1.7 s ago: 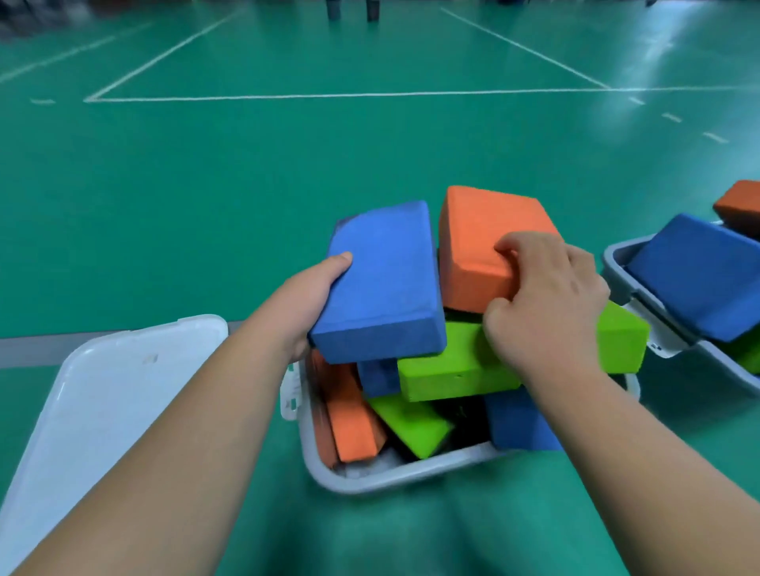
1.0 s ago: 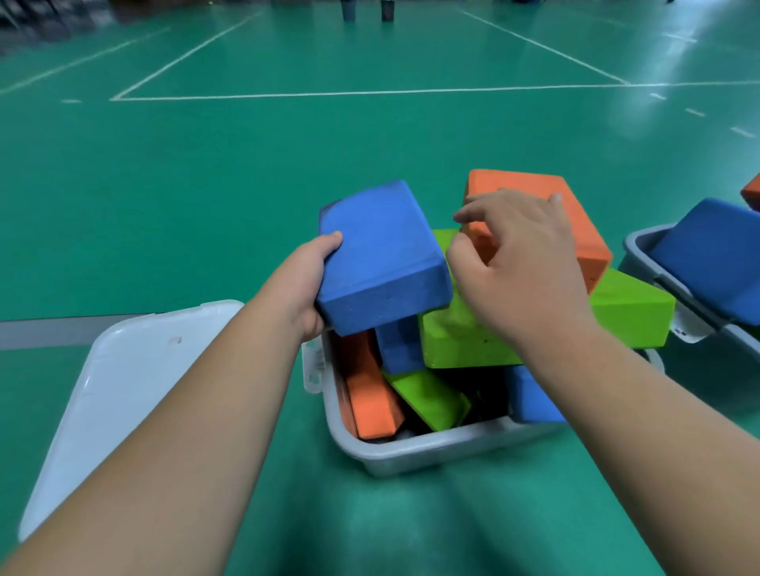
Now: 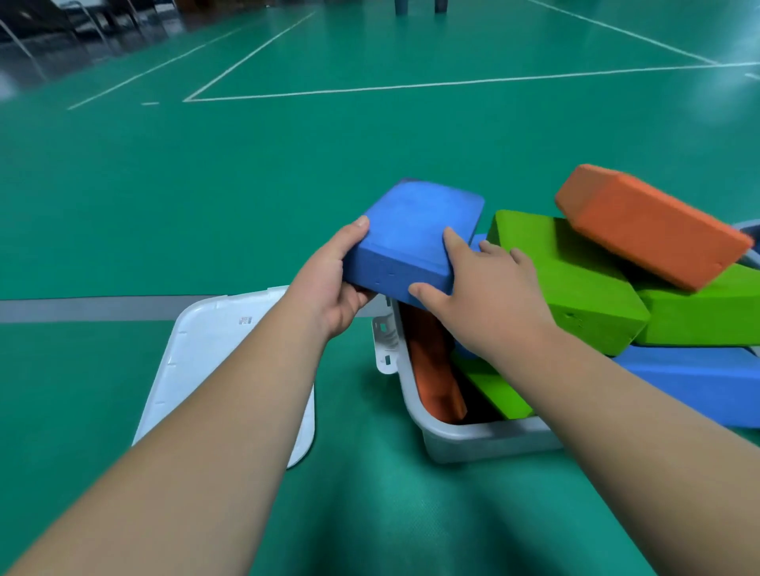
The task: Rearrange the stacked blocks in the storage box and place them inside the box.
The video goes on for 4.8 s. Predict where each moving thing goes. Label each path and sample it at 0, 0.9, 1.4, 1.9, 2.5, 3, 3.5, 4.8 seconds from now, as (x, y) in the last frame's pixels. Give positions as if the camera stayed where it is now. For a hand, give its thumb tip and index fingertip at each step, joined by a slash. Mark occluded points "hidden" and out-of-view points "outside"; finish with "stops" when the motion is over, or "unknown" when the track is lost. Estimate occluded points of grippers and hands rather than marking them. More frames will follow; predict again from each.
blue foam block: (413, 238) (369, 244) (388, 251) (390, 253) (380, 297) (382, 295) (373, 293) (397, 287)
green foam block: (570, 279) (570, 279) (511, 266) (456, 242) (364, 224) (378, 225) (366, 217) (385, 252)
blue foam block: (477, 246) (477, 246) (477, 246) (477, 246) (477, 246) (480, 283) (463, 229) (386, 177)
left hand: (371, 229)/(374, 235) (333, 245)/(333, 258) (352, 259)/(351, 264) (374, 261)/(354, 251) (333, 226)/(350, 245) (346, 231)/(352, 246) (337, 228)/(343, 244) (375, 266)/(352, 251)
right hand: (413, 285)/(448, 231) (449, 315)/(458, 291) (481, 292)/(545, 256) (440, 253)/(505, 238) (425, 229)/(425, 224) (444, 336)/(497, 301) (484, 213)/(502, 231) (399, 213)/(433, 201)

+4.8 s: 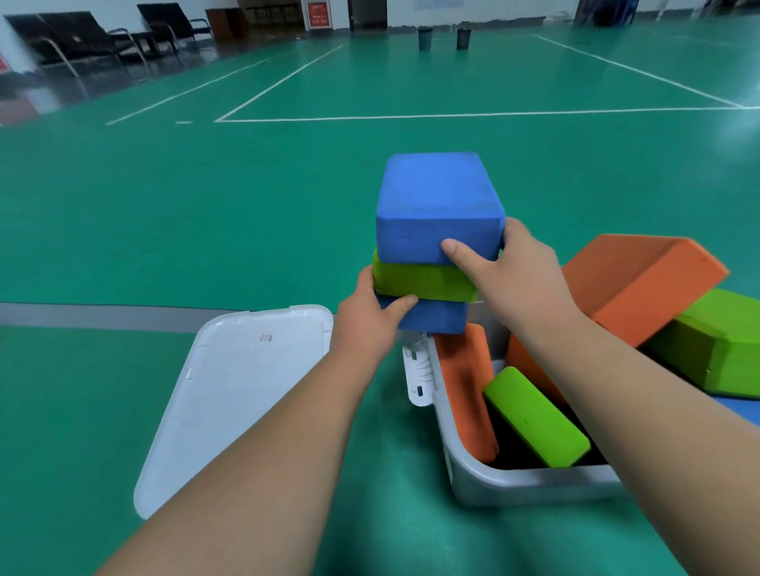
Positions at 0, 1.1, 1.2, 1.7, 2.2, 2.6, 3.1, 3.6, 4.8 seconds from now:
orange foam block: (635, 289) (635, 289) (635, 289) (635, 289) (657, 290) (652, 296) (668, 265) (672, 85) (451, 187)
green foam block: (425, 280) (444, 281) stops
blue foam block: (438, 205) (448, 211) (449, 212) (463, 228) stops
green foam block: (712, 341) (712, 341) (712, 341) (712, 341) (712, 341) (739, 358) (736, 339) outside (471, 82)
left hand: (413, 294)/(388, 277) (403, 288)/(386, 275) (402, 292)/(389, 285) (464, 364)/(463, 374) (621, 293)/(604, 328) (596, 300)/(621, 333) (633, 271)/(622, 287) (621, 111)/(595, 147) (422, 136)/(429, 169)
right hand: (448, 242)/(480, 231) (446, 321)/(479, 265) (449, 322)/(481, 266) (538, 295)/(531, 275) (728, 263)/(729, 244) (729, 318)/(735, 290) (727, 337)/outside outside (463, 49)/(538, 34)

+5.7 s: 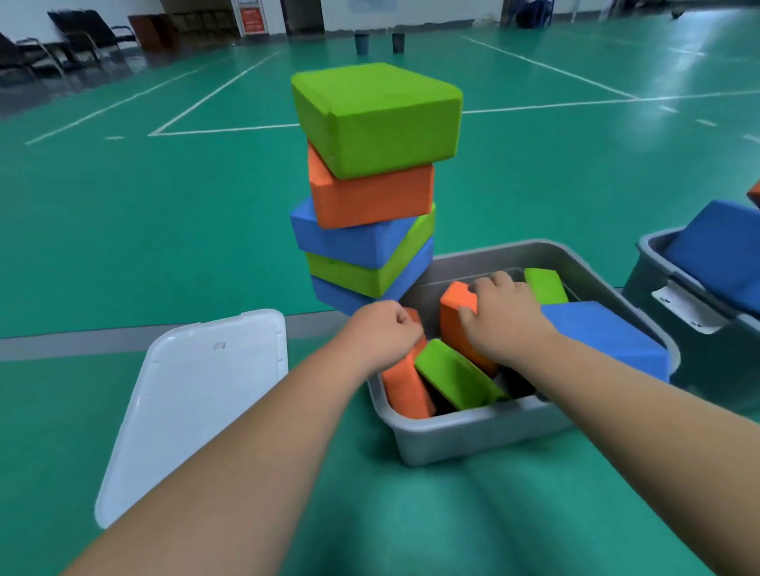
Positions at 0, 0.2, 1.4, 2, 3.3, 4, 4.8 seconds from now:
orange foam block: (406, 380) (408, 385) (426, 382) (435, 382) (419, 362) (408, 363) (399, 365)
green foam block: (457, 375) (457, 375) (469, 357) (477, 358) (494, 338) stops
left hand: (412, 330)/(405, 343) (422, 359)/(405, 364) (414, 354)/(409, 325) (438, 346)/(421, 308) (396, 358)/(396, 371) (386, 359)/(371, 380) (387, 359)/(376, 377)
right hand: (462, 307)/(478, 299) (468, 345)/(475, 336) (490, 351)/(493, 316) (502, 351)/(505, 317) (425, 351)/(437, 337) (394, 362)/(414, 323) (386, 353)/(399, 306)

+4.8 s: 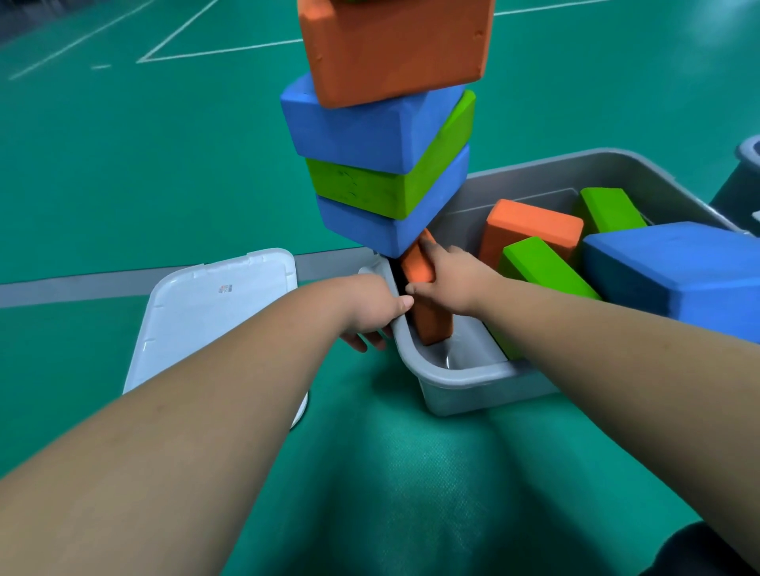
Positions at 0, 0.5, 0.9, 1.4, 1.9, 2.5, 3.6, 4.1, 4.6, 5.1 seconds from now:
orange foam block: (427, 303) (432, 250) stops
green foam block: (544, 273) (518, 317) (522, 300) (504, 279) (479, 288) (450, 312) (451, 322) (449, 322) (457, 335) (459, 333)
orange foam block: (531, 229) (531, 229) (531, 229) (531, 229) (531, 229) (531, 229) (531, 229) (531, 229) (522, 248) (506, 275)
left hand: (411, 295)/(398, 318) (407, 299)/(391, 323) (401, 302)/(396, 322) (400, 310)/(407, 328) (405, 299)/(402, 323) (435, 263)/(418, 315) (445, 302)/(382, 286) (448, 314)/(380, 278) (470, 321)/(443, 284) (472, 331)/(447, 280)
right hand: (409, 290)/(424, 234) (504, 287)/(521, 255) (496, 282)/(526, 240) (480, 235)/(504, 179) (451, 233)/(480, 189) (444, 264)/(447, 245) (461, 305)/(446, 267) (476, 293)/(466, 279) (531, 260)/(540, 233) (493, 271)/(523, 233)

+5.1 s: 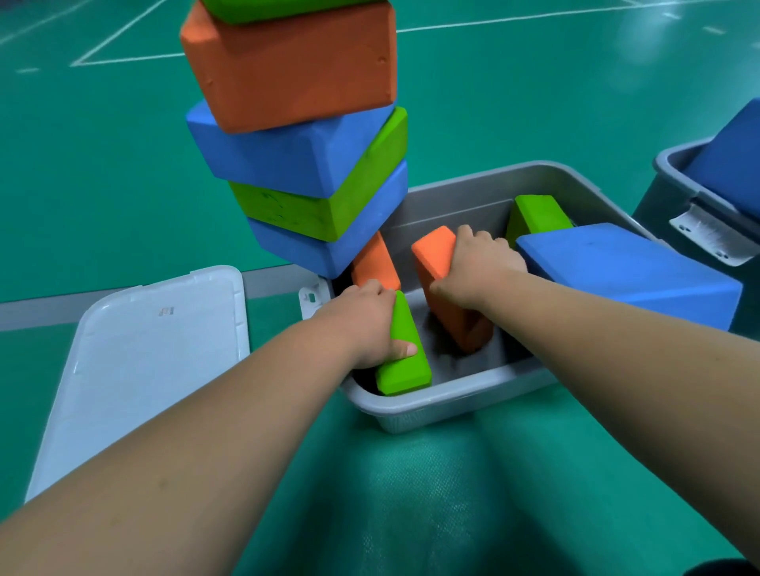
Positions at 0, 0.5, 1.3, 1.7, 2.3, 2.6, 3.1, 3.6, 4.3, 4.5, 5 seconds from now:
green foam block: (404, 350) (405, 353) (412, 364) stops
orange foam block: (449, 289) (448, 330) (471, 336) (475, 334) (462, 338) stops
blue foam block: (629, 273) (629, 273) (584, 279) (571, 253) (473, 218) (455, 214) (429, 229) (407, 249) (411, 250) (423, 253) (423, 253)
green foam block: (538, 217) (538, 217) (538, 217) (538, 217) (538, 217) (538, 217) (538, 217) (538, 217) (538, 217) (538, 217) (532, 278)
left hand: (414, 350)/(390, 297) (420, 359)/(390, 302) (489, 363)/(450, 306) (474, 363)/(457, 300) (444, 359)/(458, 308) (447, 339)/(453, 309) (445, 331)/(450, 304) (434, 326)/(444, 302) (436, 318)/(454, 301) (453, 316)/(437, 296) (456, 341)/(443, 272)
right hand: (434, 286)/(463, 246) (433, 339)/(460, 283) (572, 368)/(567, 265) (580, 301)/(590, 253) (494, 140)/(518, 169) (466, 125)/(488, 153) (436, 191)/(440, 209) (407, 235)/(431, 247) (429, 254)/(437, 270) (478, 232)/(474, 247) (528, 257)/(550, 243)

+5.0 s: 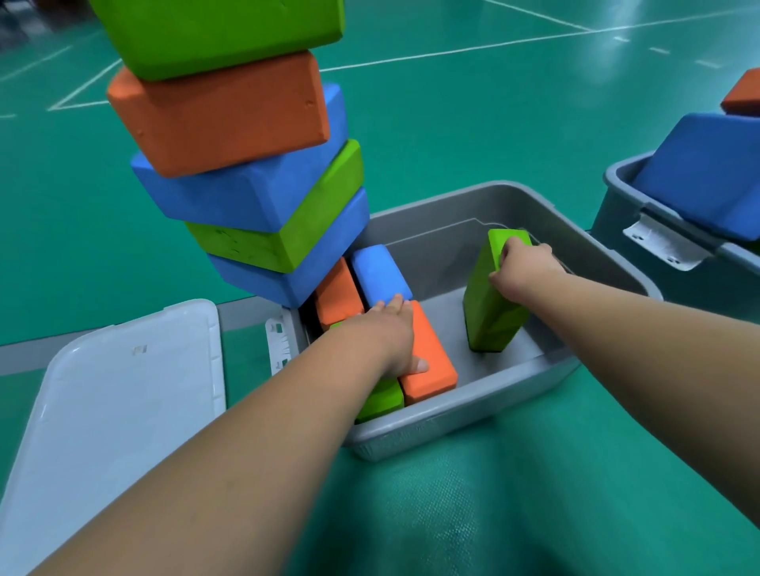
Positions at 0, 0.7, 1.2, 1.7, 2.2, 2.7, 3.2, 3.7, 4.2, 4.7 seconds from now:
green foam block: (220, 33) (220, 33) (220, 33) (220, 33) outside outside outside (497, 87) (459, 209) (418, 235)
green foam block: (495, 295) (461, 331) (467, 342) (467, 333) stops
left hand: (422, 363)/(407, 294) (422, 364)/(404, 296) (405, 341)/(377, 334) (353, 233)/(327, 251) outside (167, 64)/outside (388, 2)/outside (480, 206)/(483, 145) (448, 349)/(452, 304) (440, 360)/(447, 320)
right hand: (490, 274)/(511, 259) (456, 354)/(455, 294) (449, 334)/(452, 312) (404, 124)/(407, 132) (309, 22)/outside outside outside (542, 54)/(633, 1) (476, 160)/(519, 143) (408, 222)/(429, 183)

